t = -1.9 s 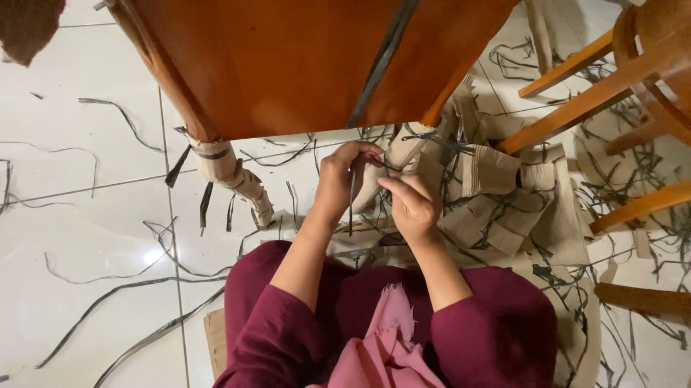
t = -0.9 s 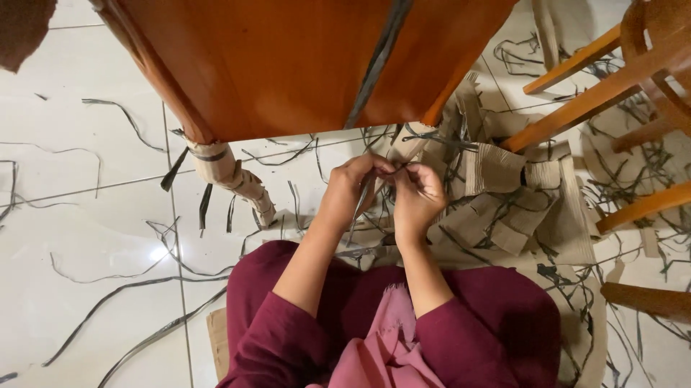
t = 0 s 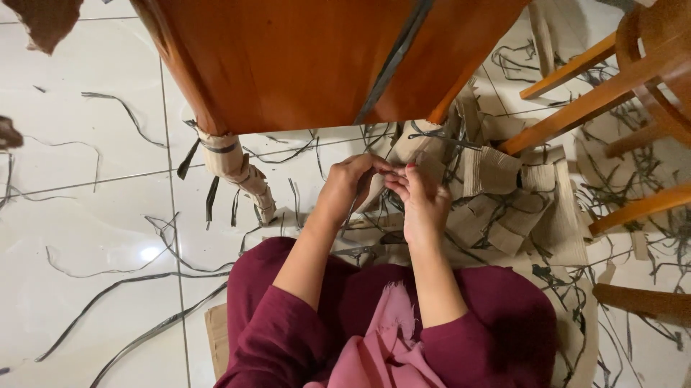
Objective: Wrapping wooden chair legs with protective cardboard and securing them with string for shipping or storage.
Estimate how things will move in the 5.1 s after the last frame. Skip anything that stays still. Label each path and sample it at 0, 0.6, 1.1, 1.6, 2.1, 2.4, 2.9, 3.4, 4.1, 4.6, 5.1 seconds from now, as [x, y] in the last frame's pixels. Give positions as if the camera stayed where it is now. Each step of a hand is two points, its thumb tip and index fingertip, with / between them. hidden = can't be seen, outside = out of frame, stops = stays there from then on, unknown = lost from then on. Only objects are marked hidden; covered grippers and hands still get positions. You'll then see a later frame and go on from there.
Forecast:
left hand: [378, 172]/[388, 166] [367, 145]/[374, 147] [354, 142]/[359, 133] [391, 155]/[398, 177] [402, 168]/[401, 163] [392, 174]/[396, 174] [396, 169]/[396, 169] [400, 157]/[386, 145] [394, 172]/[373, 128] [390, 179]/[381, 129] [390, 171]/[380, 131]
right hand: [408, 164]/[400, 173] [406, 190]/[396, 205] [411, 165]/[409, 170] [421, 182]/[420, 193] [414, 203]/[411, 209] [397, 176]/[389, 181] [398, 169]/[402, 164] [397, 169]/[395, 169] [401, 162]/[399, 162] [406, 163]/[396, 166] [404, 174]/[399, 172]

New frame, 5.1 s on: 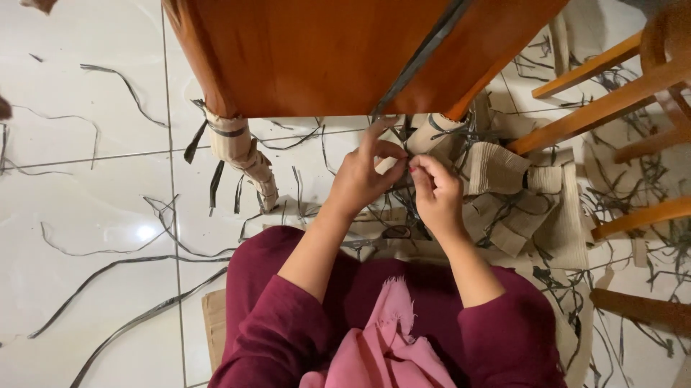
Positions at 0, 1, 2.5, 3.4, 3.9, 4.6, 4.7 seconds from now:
black plastic string: hidden hidden [412, 209] [381, 181] [370, 172] stops
left hand: [402, 163]/[394, 120] [383, 167]/[368, 154] [373, 210]/[364, 195] [371, 172]/[369, 169] [372, 167]/[370, 164] [363, 174]/[368, 175] [358, 179]/[364, 181]
right hand: [415, 167]/[410, 164] [429, 179]/[431, 172] [453, 210]/[456, 197] [392, 183]/[397, 174] [371, 181]/[382, 167] [369, 172]/[377, 171] [367, 173]/[376, 172]

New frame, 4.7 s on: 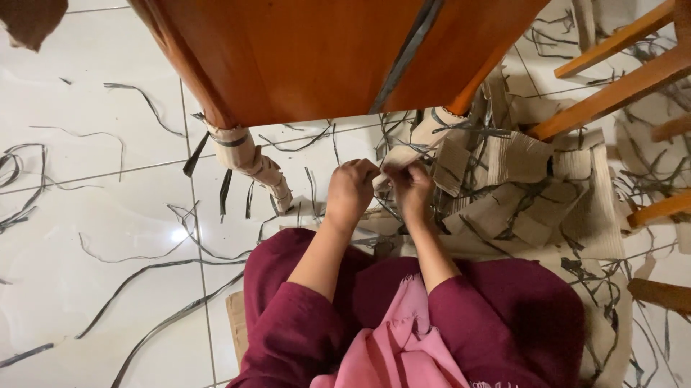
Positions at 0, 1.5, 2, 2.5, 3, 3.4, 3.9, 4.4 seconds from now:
left hand: [371, 173]/[377, 175] [386, 172]/[393, 172] [381, 154]/[382, 150] [385, 172]/[389, 175] [358, 157]/[365, 154] [362, 142]/[365, 137] [350, 147]/[345, 145] [372, 171]/[364, 161]
right hand: [380, 167]/[389, 166] [409, 178]/[396, 170] [397, 175]/[387, 177] [396, 175]/[391, 175] [394, 180]/[393, 180] [390, 192]/[390, 196] [411, 183]/[404, 184] [399, 176]/[395, 180]

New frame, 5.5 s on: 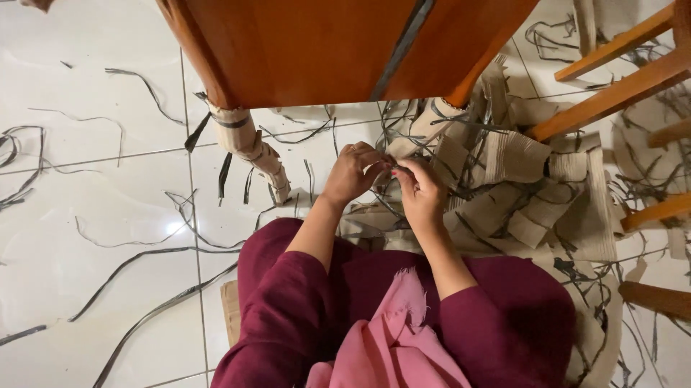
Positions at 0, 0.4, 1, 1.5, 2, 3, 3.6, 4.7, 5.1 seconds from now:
black plastic string: hidden hidden hidden hidden hidden hidden [407, 213] [423, 208] [399, 206]
left hand: [388, 165]/[387, 164] [386, 160]/[387, 160] [390, 180]/[390, 159] [388, 177]/[381, 152] [376, 161]/[377, 157] [404, 234]/[397, 220] [402, 251]/[399, 238] [418, 191]/[423, 207] [371, 191]/[374, 193]
right hand: [394, 168]/[398, 163] [393, 172]/[394, 168] [393, 165]/[391, 166] [395, 170]/[391, 172] [401, 177]/[399, 171] [433, 250]/[430, 246] [411, 219]/[411, 208] [452, 209]/[448, 190] [426, 219]/[424, 215]

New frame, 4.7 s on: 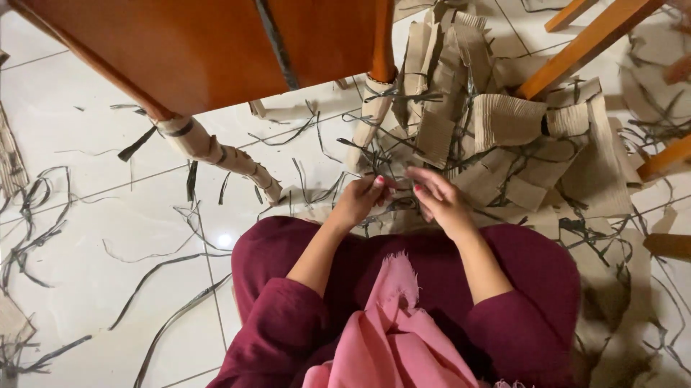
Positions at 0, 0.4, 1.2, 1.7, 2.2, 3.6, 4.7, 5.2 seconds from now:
black plastic string: [393, 192] [378, 193] [378, 192] [372, 173] [362, 172] [362, 174] [354, 167] [355, 176]
left hand: [384, 175]/[395, 191] [347, 182]/[351, 184] [344, 183]/[337, 179] [342, 154]/[328, 118] [345, 180]/[341, 173] [358, 176]/[356, 169] [355, 159]/[348, 160] [352, 171]/[355, 179]
right hand: [417, 188]/[413, 170] [407, 202]/[404, 198] [430, 182]/[433, 176] [393, 150]/[391, 148] [375, 157]/[373, 156] [369, 184]/[366, 168] [360, 180]/[357, 178] [355, 182]/[354, 180]

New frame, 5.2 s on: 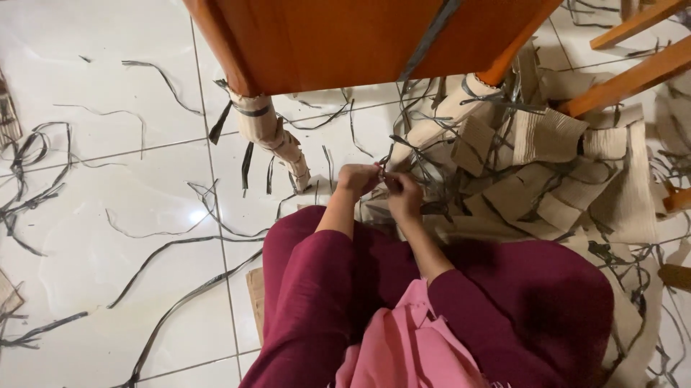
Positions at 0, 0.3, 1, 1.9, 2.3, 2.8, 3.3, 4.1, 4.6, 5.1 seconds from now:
black plastic string: [383, 170] [385, 173] [399, 171] [392, 177] [394, 173] [388, 167] [390, 167] [391, 169] [390, 163] [386, 163]
left hand: [378, 164]/[379, 173] [361, 155]/[365, 149] [383, 170]/[384, 176] [392, 167]/[391, 168] [394, 168]/[389, 168] [391, 171]/[384, 168] [377, 166]/[381, 172] [386, 170]/[384, 169] [386, 166]/[387, 164] [378, 159]/[381, 159]
right hand: [387, 177]/[386, 175] [396, 181]/[397, 179] [419, 158]/[417, 164] [388, 182]/[383, 192] [396, 174]/[395, 177] [391, 169]/[392, 164] [392, 167]/[392, 166] [406, 180]/[405, 177] [397, 174]/[400, 189] [400, 182]/[398, 175]

